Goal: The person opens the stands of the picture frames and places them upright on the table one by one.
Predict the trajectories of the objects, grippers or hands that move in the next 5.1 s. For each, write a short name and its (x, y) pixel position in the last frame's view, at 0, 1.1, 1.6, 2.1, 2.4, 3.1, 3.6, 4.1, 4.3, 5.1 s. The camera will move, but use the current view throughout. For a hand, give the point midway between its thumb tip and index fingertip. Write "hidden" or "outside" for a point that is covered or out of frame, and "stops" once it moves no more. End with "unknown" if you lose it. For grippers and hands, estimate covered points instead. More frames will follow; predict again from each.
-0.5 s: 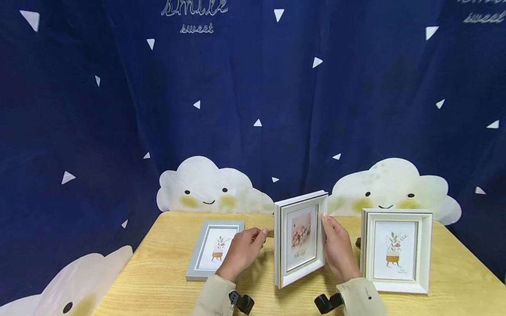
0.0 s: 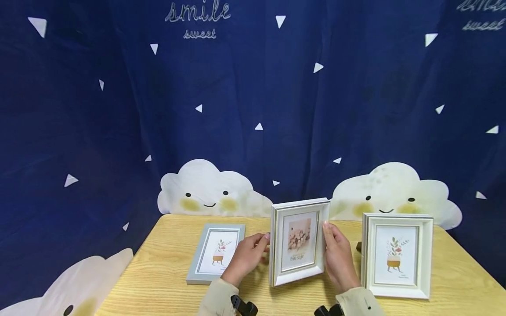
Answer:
right hand: (322, 222) (319, 227) (318, 229) (318, 230) (321, 230) (329, 222) (334, 218) (319, 215) (301, 216) (242, 226)

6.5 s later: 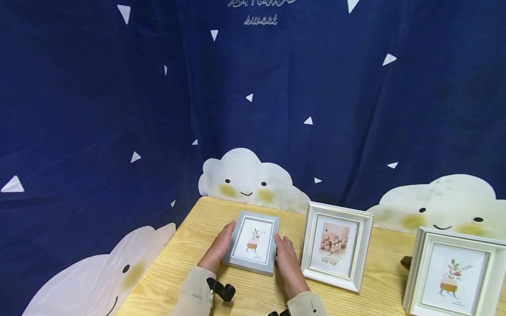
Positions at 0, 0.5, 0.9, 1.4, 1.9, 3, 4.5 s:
light blue picture frame with plant drawing: (253, 241) (252, 241) (252, 240) (251, 239) (250, 237) (258, 231) (272, 246)
left hand: (236, 220) (235, 220) (235, 222) (232, 221) (228, 221) (225, 216) (258, 243)
right hand: (283, 233) (280, 236) (281, 234) (280, 234) (273, 245) (282, 233) (282, 228)

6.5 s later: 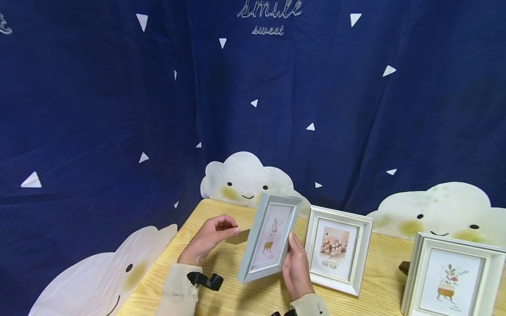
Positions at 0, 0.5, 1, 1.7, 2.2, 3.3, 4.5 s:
light blue picture frame with plant drawing: (270, 237) (264, 231) (260, 227) (258, 229) (255, 230) (252, 233) hidden
left hand: (241, 230) (235, 227) (238, 219) (236, 211) (233, 210) (231, 212) unknown
right hand: (290, 228) (287, 227) (284, 231) (282, 229) (281, 231) (278, 236) unknown

